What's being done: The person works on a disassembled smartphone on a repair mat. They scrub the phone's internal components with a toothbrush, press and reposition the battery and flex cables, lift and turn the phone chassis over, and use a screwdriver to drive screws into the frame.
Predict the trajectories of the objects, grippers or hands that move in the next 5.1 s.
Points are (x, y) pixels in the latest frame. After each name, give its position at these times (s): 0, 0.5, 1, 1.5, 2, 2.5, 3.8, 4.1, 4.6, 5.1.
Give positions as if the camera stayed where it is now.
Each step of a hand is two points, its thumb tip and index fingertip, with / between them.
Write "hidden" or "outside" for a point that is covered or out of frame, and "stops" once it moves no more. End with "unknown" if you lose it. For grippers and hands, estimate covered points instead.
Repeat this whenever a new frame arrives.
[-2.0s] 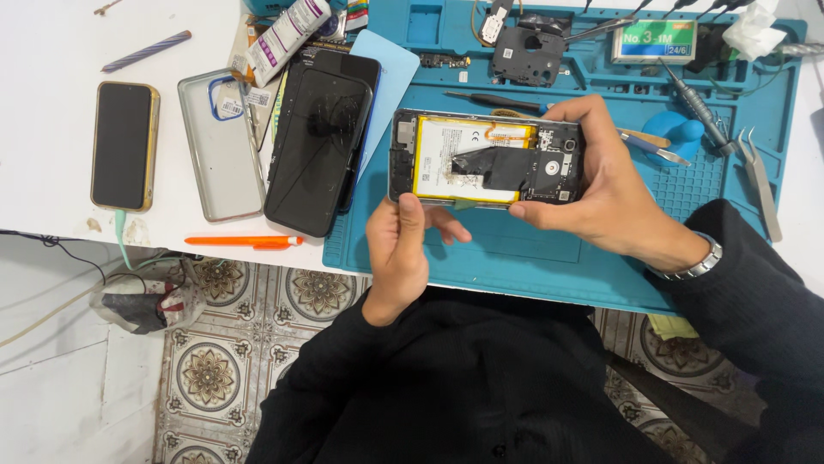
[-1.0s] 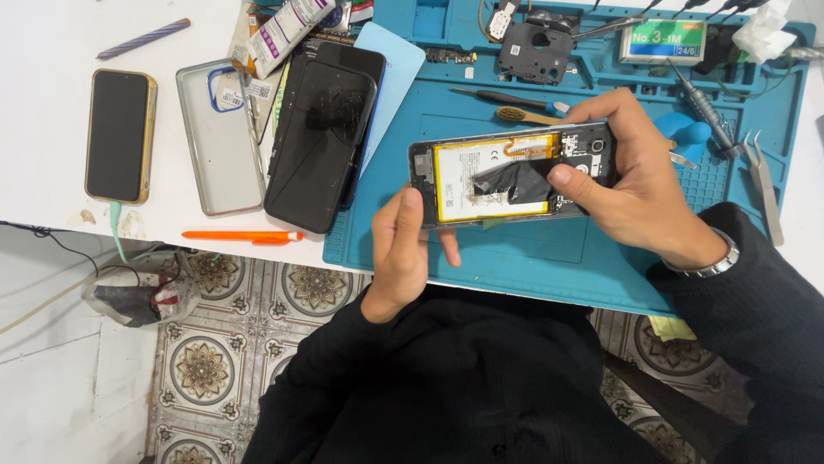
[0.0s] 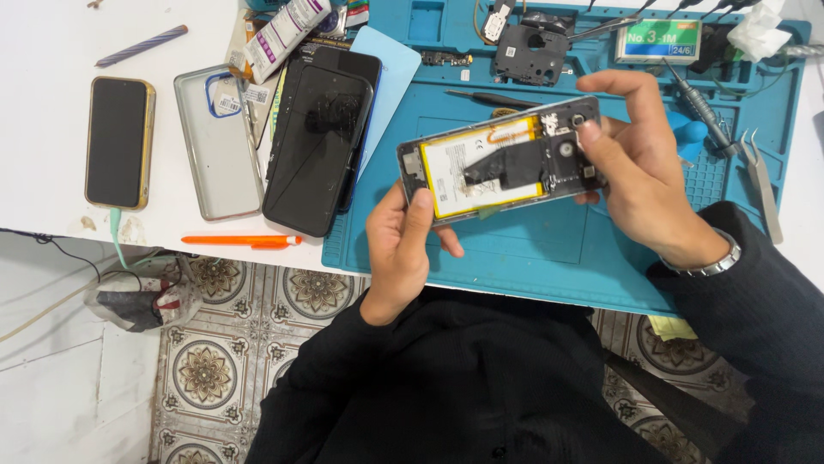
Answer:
opened smartphone with exposed battery: (502, 161) (501, 153) (472, 195) (494, 206) (518, 216) stops
gray precision screwdriver: (699, 110) (699, 110) (699, 110) (702, 102) (705, 95) (708, 88) (647, 134) (683, 101) (707, 64) (659, 125)
wooden toothbrush: (568, 126) (568, 126) (568, 126) (568, 126) (568, 126) (568, 126) (590, 140) (619, 107) (639, 103) (654, 104)
blue-handled craft knife: (668, 135) (668, 135) (668, 135) (668, 135) (668, 135) (668, 135) (654, 161) (660, 146) (673, 114) hidden
left hand: (423, 193)/(449, 183) (465, 202)/(440, 146) (466, 240)/(402, 145) (487, 239)/(445, 144) (515, 251)/(476, 159) (539, 251)/(510, 173) (526, 262)/(507, 176) (526, 261)/(507, 175) (523, 264)/(504, 177) (532, 265)/(513, 175)
right hand: (584, 131)/(587, 87) (550, 169)/(576, 78) (534, 262)/(540, 162) (636, 148)/(653, 114) (728, 62)/(751, 66) (720, 98)/(751, 100) (628, 166)/(642, 125) (655, 137)/(674, 109) (685, 100)/(706, 44) (664, 148)/(672, 117)

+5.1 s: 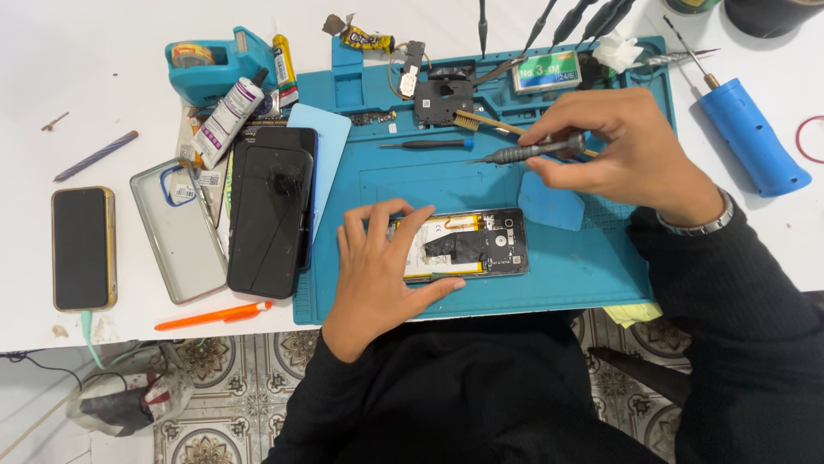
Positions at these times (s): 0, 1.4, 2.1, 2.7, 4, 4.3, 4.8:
gray precision screwdriver: (528, 152) (463, 216) (468, 218) (466, 218) (508, 178) (500, 186) (491, 201)
left hand: (461, 285)/(426, 213) (419, 248)/(409, 235) (417, 246)/(409, 237) (418, 246)/(410, 239) (430, 260)/(404, 217) (432, 259)/(410, 222) (430, 260)/(410, 229)
right hand: (532, 170)/(530, 146) (480, 226)/(460, 211) (479, 229)/(463, 214) (479, 229)/(459, 215) (508, 181)/(501, 169) (499, 195)/(496, 185) (494, 212)/(483, 198)

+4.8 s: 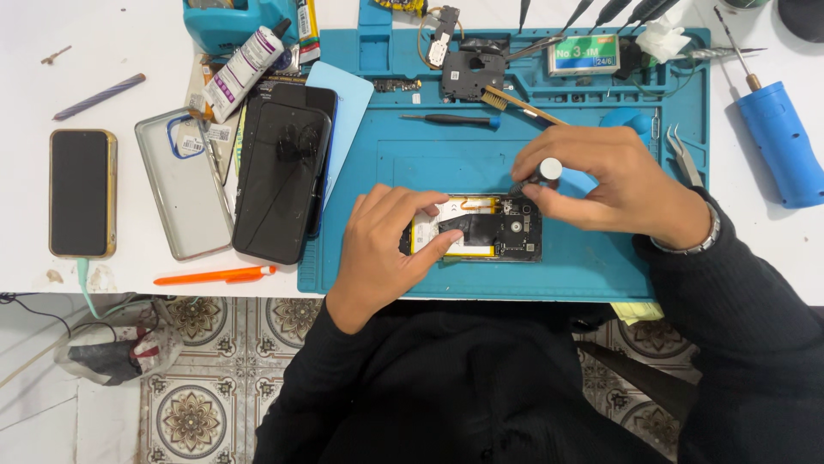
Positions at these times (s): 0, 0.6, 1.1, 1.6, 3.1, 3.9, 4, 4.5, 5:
gray precision screwdriver: (532, 182) (526, 190) (521, 186) (516, 194) (550, 130) (549, 127) (548, 128) (494, 185) (496, 186)
right hand: (533, 193)/(523, 177) (544, 213)/(523, 180) (528, 210)/(513, 176) (530, 222)/(512, 181) (547, 144)/(569, 104) (546, 146)/(559, 105) (548, 146)/(568, 102) (512, 197)/(540, 156) (511, 203)/(530, 159)

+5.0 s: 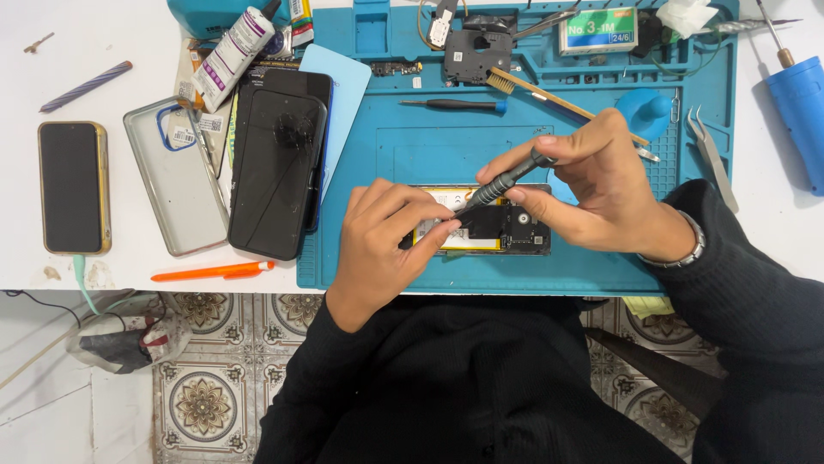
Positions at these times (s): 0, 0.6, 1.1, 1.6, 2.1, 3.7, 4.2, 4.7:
gray precision screwdriver: (502, 182) (557, 173) (602, 190) (589, 186) (584, 184) (584, 185) stops
left hand: (454, 226)/(444, 217) (468, 245)/(453, 203) (467, 241)/(453, 209) (465, 239)/(453, 207) stops
right hand: (518, 200)/(541, 152) (552, 190)/(593, 128) (591, 192)/(654, 175) (580, 191)/(631, 169) (580, 189)/(625, 168) (583, 189)/(623, 168) (583, 189)/(623, 169) (568, 198)/(614, 173)

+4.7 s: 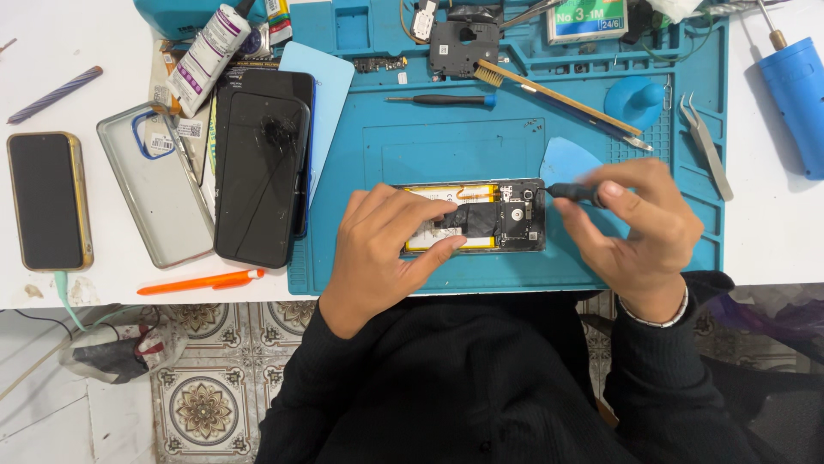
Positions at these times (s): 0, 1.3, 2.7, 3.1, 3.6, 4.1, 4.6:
gray precision screwdriver: (577, 192) (568, 188) (558, 195) (562, 200) (564, 196) (584, 163) (585, 151)
right hand: (563, 198)/(611, 174) (568, 193)/(598, 173) (554, 202)/(582, 182) (553, 208)/(588, 190) (563, 200)/(593, 180) (584, 176)/(638, 175) (595, 159)/(633, 162)

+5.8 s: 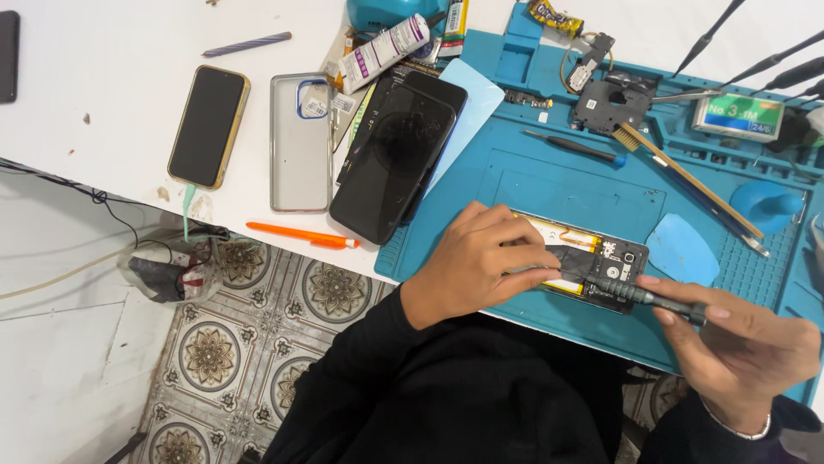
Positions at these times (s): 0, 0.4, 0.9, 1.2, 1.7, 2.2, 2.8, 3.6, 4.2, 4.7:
gray precision screwdriver: (640, 296) (659, 280) (674, 278) (679, 279) (699, 288) (663, 284) (664, 284) (668, 286) (674, 288) (680, 289)
left hand: (549, 281)/(553, 264) (518, 229)/(516, 221) (491, 209)/(494, 190) (496, 209)/(497, 196) (553, 244)/(547, 233) (581, 255)/(577, 244) (585, 260)/(582, 248) (598, 260)/(589, 249) (598, 260)/(592, 251) (604, 264)/(599, 253)
right hand: (664, 300)/(703, 278) (683, 292)/(738, 283) (694, 292)/(754, 283) (699, 291)/(762, 284) (706, 309)/(770, 300) (688, 291)/(756, 305) (689, 291)/(759, 301) (689, 294)/(761, 305) (697, 296)/(769, 308) (672, 296)/(760, 295)

